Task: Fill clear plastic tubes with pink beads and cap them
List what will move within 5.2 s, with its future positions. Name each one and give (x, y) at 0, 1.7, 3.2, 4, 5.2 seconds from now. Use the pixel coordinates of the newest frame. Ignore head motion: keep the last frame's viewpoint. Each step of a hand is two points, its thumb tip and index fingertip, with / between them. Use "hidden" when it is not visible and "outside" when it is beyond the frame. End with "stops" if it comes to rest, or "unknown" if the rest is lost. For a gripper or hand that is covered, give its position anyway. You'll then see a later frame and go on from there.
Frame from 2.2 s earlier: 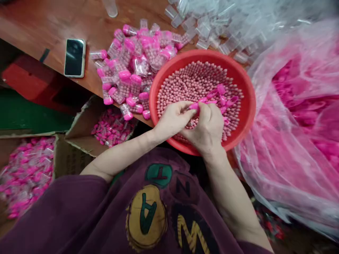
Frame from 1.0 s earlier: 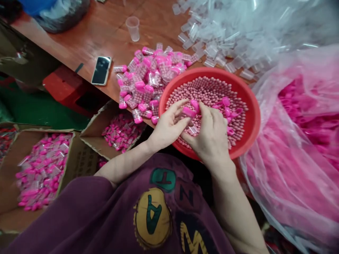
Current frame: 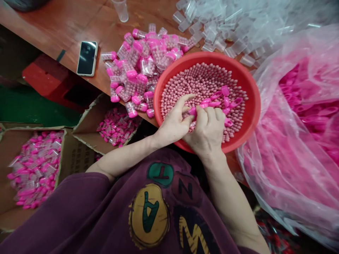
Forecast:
clear plastic tube: hidden (189, 120) (196, 105) (198, 108) (201, 109)
pink cap with strap: hidden hidden (204, 104) (206, 102) (218, 101)
right hand: (185, 119)/(189, 106) (190, 122)/(187, 116) (206, 105)/(200, 104) (208, 105)/(204, 101) (219, 105)/(215, 99)

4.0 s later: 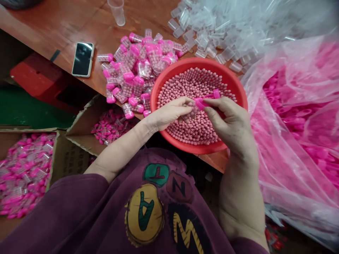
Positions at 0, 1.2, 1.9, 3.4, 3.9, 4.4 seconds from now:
pink cap with strap: (200, 104) (210, 103) (202, 107) (204, 106) (206, 103) (202, 104)
left hand: (194, 109)/(193, 108) (195, 111)/(201, 108) (192, 110)/(199, 109) (199, 102)/(197, 101) (199, 103)/(201, 99) (199, 111)/(201, 102)
right hand: (201, 107)/(197, 102) (211, 107)/(207, 101) (206, 110)/(200, 106) (208, 108)/(202, 100) (205, 108)/(202, 96) (205, 105)/(201, 99)

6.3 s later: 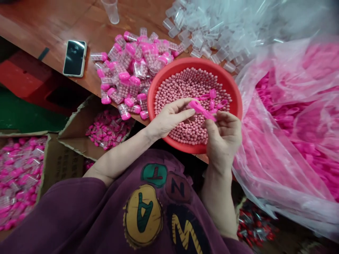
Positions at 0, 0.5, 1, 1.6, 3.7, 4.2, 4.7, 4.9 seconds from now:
pink cap with strap: (197, 107) (195, 109) (189, 110) hidden hidden hidden hidden hidden
bunch of empty clear tubes: hidden hidden hidden hidden hidden hidden (233, 60) (192, 107)
left hand: (199, 108)/(199, 102) (203, 115)/(200, 112) (202, 109)/(194, 114) (87, 109)/(93, 106) unknown
right hand: (205, 121)/(217, 108) (183, 120)/(196, 103) (180, 118)/(185, 110) (212, 118)/(215, 108) (255, 40)/(254, 53) unknown

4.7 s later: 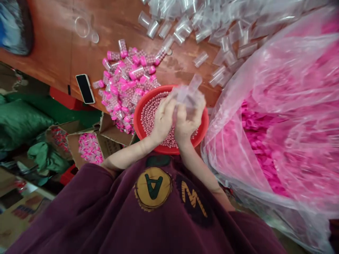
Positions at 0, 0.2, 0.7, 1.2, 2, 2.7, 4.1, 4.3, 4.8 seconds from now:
bunch of empty clear tubes: (186, 95) (166, 123) (158, 132) (157, 140) stops
clear plastic tube: hidden hidden hidden hidden hidden (172, 119) (168, 122) (168, 124) (170, 126)
pink cap with strap: hidden hidden hidden hidden hidden (185, 116) (175, 118) (172, 122) (172, 124)
left hand: (173, 99)/(180, 96) (161, 122)/(165, 120) (147, 127)/(153, 125) (164, 125)/(169, 122) (166, 107)/(171, 105) (172, 121)/(176, 113) (172, 122)/(171, 120) (174, 124)/(173, 121) (175, 125)/(175, 122)

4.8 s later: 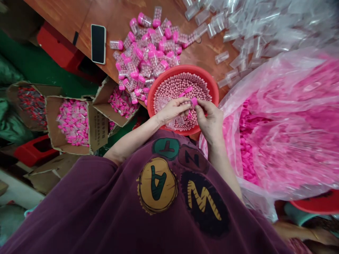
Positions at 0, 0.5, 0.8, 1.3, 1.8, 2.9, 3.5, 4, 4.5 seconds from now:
clear plastic tube: (188, 105) (188, 107) (188, 111) (190, 109) (190, 107) (189, 110) (188, 111) (168, 111) hidden
pink cap with strap: (194, 102) (194, 104) (193, 108) (196, 106) (196, 104) (195, 108) (192, 108) (170, 107) hidden
left hand: (195, 104)/(194, 102) (195, 106)/(194, 104) (196, 107)/(194, 108) (198, 107)/(196, 106) (198, 106)/(196, 102) (197, 109)/(195, 105) (198, 107)/(194, 108) (171, 107)/(168, 106) (159, 102)/(166, 98)
right hand: (194, 104)/(192, 100) (195, 108)/(190, 104) (196, 110)/(190, 107) (199, 109)/(193, 104) (197, 106)/(195, 103) (200, 110)/(202, 101) (179, 116)/(189, 106) (171, 119)/(173, 109) (176, 105)/(173, 106)

